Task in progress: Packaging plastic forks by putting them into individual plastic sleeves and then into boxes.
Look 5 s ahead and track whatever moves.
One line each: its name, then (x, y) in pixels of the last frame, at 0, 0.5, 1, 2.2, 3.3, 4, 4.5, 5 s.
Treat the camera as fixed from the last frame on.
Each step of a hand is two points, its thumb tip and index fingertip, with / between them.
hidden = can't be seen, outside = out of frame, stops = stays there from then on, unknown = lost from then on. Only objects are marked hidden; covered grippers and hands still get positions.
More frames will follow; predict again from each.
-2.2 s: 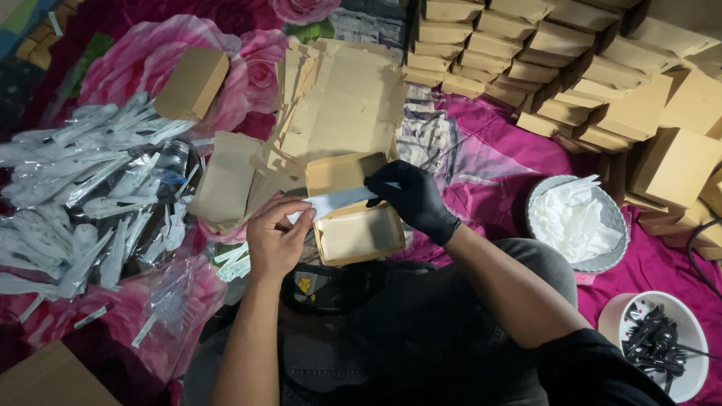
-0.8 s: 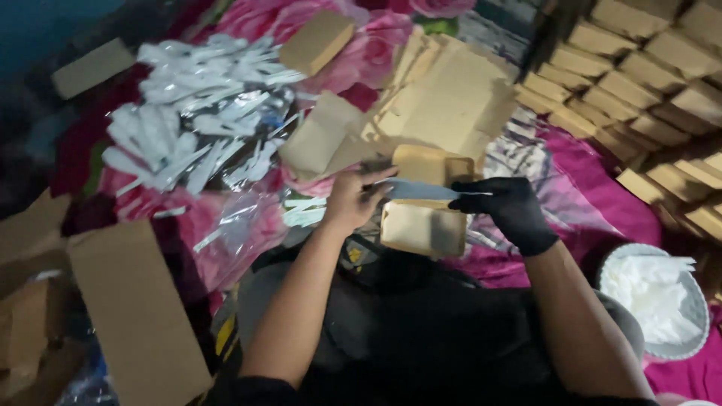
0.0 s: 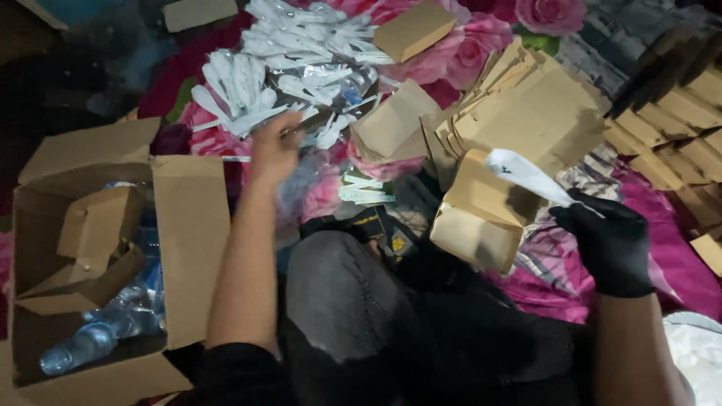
black plastic fork wrapped in a white napkin: (532, 179) (537, 182) (558, 178) (548, 183) (604, 180) (502, 232) (485, 222) (489, 293)
clear plastic sleeve: hidden hidden hidden (281, 193) (482, 186) (505, 227) (511, 187) (510, 248)
left hand: (298, 131)/(303, 118) (286, 177)/(291, 176) (292, 178)/(295, 172) (261, 188)/(260, 187) (483, 171)/(486, 174) (503, 193)/(505, 200) (496, 162)/(492, 154) (504, 258)/(540, 216)
right hand: (560, 212)/(558, 213) (562, 213)/(572, 213) (594, 212)/(602, 205) (591, 212)/(599, 201) (630, 206)/(631, 208) (552, 229)/(555, 225) (535, 221)/(541, 218) (527, 266)/(526, 257)

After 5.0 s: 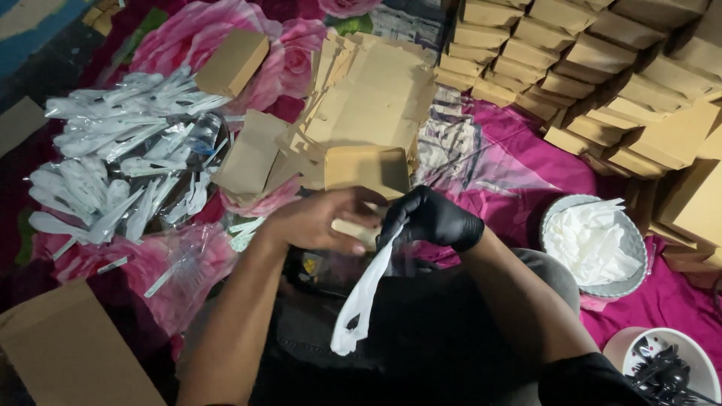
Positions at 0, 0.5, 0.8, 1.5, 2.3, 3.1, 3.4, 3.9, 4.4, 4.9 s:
black plastic fork wrapped in a white napkin: (365, 289) (372, 264) (406, 179) (404, 149) (399, 155) (390, 157) (387, 159) (383, 166) (375, 177) (374, 178)
clear plastic sleeve: (367, 239) (339, 242) (307, 202) (301, 176) (301, 173) (303, 176) (303, 176) (291, 168) (288, 165) (307, 164)
left hand: (362, 252)/(382, 196) (347, 228)/(358, 215) (320, 184)/(320, 183) (294, 169)/(301, 162) (305, 182)/(294, 190) (309, 181)/(302, 179) (318, 185)/(309, 175) (297, 172)/(306, 158) (311, 167)/(325, 166) (335, 177)/(337, 173)
right hand: (385, 248)/(383, 239) (402, 220)/(399, 212) (444, 171)/(447, 156) (449, 150)/(456, 143) (441, 152)/(448, 146) (434, 161)/(441, 145) (428, 159)/(436, 143) (428, 162)/(431, 153) (425, 163)/(420, 161) (411, 172)/(412, 168)

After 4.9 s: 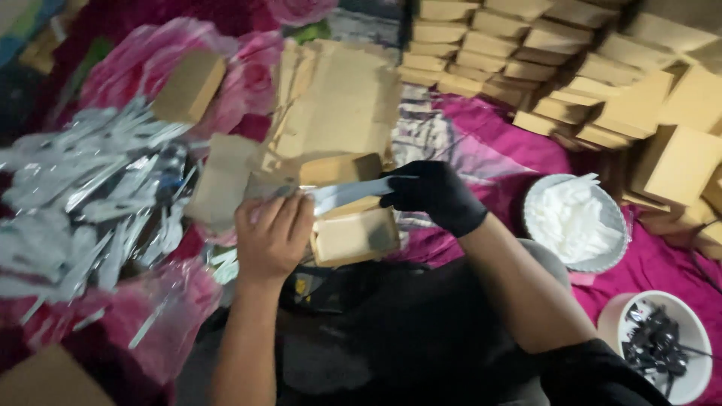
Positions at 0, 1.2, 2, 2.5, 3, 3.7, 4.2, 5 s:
black plastic fork wrapped in a white napkin: (351, 193) (338, 203) (322, 205) (305, 213) (301, 214) (325, 196) (308, 182) (305, 183)
clear plastic sleeve: (278, 193) (288, 192) (294, 198) (301, 211) (300, 213) (321, 196) (308, 182) (307, 183)
left hand: (309, 201)/(311, 197) (315, 204)/(317, 193) (323, 209)/(325, 199) (339, 216)/(342, 206) (340, 215)/(352, 210) (347, 215)/(349, 200) (294, 189)/(287, 180) (267, 189)/(267, 193)
right hand: (388, 181)/(388, 176) (375, 205)/(368, 197) (369, 212)/(363, 200) (361, 214)/(361, 210) (358, 214)/(358, 173) (355, 215)/(356, 200) (356, 216)/(356, 206) (355, 198)/(355, 181)

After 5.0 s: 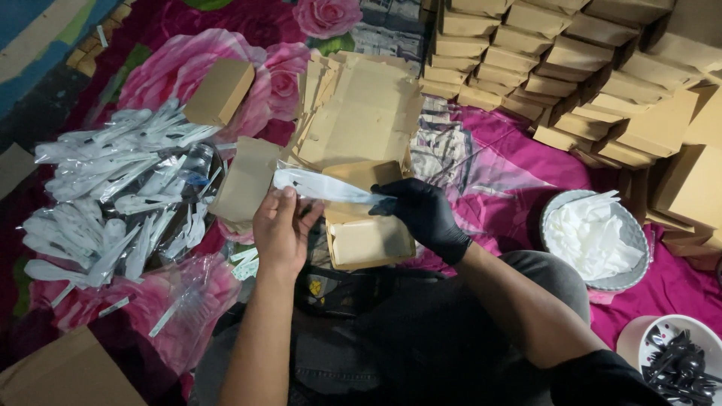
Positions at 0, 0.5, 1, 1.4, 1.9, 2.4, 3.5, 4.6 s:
black plastic fork wrapped in a white napkin: (325, 187) (325, 184) (324, 179) (336, 177) (224, 157) (142, 177) (232, 178) (272, 192)
clear plastic sleeve: (327, 187) (327, 184) (328, 179) (338, 177) (228, 156) (145, 177) (235, 179) (277, 192)
toothpick in a white and green wrapper: hidden hidden hidden hidden hidden hidden (323, 305) (375, 210)
left hand: (289, 191)/(288, 194) (288, 190)/(271, 175) (284, 189)/(276, 178) (292, 190)/(284, 178) (177, 189)/(174, 190) (106, 217)/(106, 227) (185, 202)/(189, 197) (256, 194)/(234, 192)
right hand: (373, 203)/(374, 187) (384, 197)/(388, 175) (390, 189)/(390, 175) (394, 189)/(394, 177) (365, 213)/(359, 197) (264, 230)/(274, 235) (334, 304)/(326, 294) (395, 222)/(395, 201)

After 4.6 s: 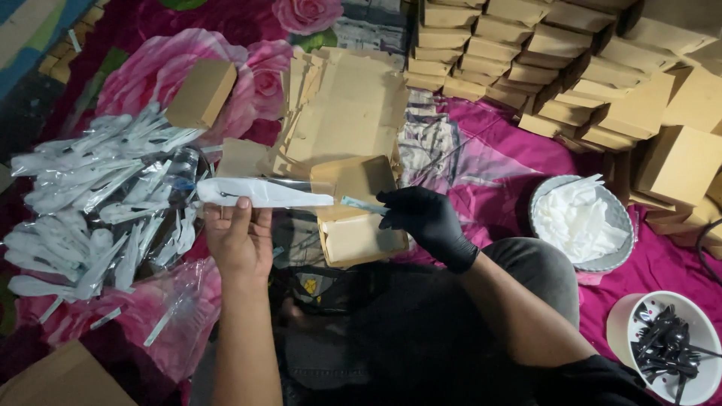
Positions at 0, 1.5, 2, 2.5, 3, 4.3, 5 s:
black plastic fork wrapped in a white napkin: (258, 193) (292, 197) (309, 200) stops
clear plastic sleeve: (264, 193) (297, 197) (312, 201) stops
toothpick in a white and green wrapper: (364, 205) (361, 213) (353, 217) (355, 215) (353, 215) (348, 213) (345, 209)
left hand: (243, 196)/(220, 195) (277, 201)/(261, 191) (329, 213)/(314, 188) (327, 209)/(308, 194) (334, 213)/(322, 197) (339, 216)/(326, 215) (336, 214)/(324, 205)

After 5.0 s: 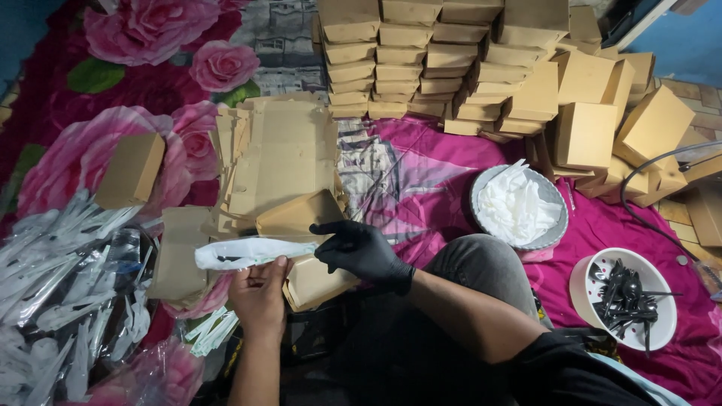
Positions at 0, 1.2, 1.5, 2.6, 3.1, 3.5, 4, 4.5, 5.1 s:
black plastic fork wrapped in a white napkin: (252, 251) (254, 251) (245, 250) (235, 255) (283, 242) (308, 250) (326, 247) (317, 245) (324, 237)
clear plastic sleeve: (255, 251) (258, 251) (250, 250) (242, 253) (286, 241) (310, 250) (328, 245) (319, 244) (324, 237)
toothpick in a white and green wrapper: (285, 254) (286, 257) (278, 258) (273, 257) (307, 242) (328, 245) (338, 236) (336, 236) (316, 256)
left hand: (282, 259)/(269, 253) (293, 254)/(276, 270) (274, 256)/(262, 270) (266, 256)/(252, 260) (252, 255)/(242, 248) (288, 266)/(279, 268) (314, 272)/(301, 269) (296, 270)/(284, 266) (307, 269)/(296, 262)
right hand: (318, 256)/(313, 231) (322, 258)/(312, 232) (331, 251)/(320, 223) (323, 247)/(326, 214) (337, 228)/(339, 219) (343, 220)/(352, 219) (354, 213)/(353, 205) (346, 197)/(347, 202) (336, 220)/(345, 221)

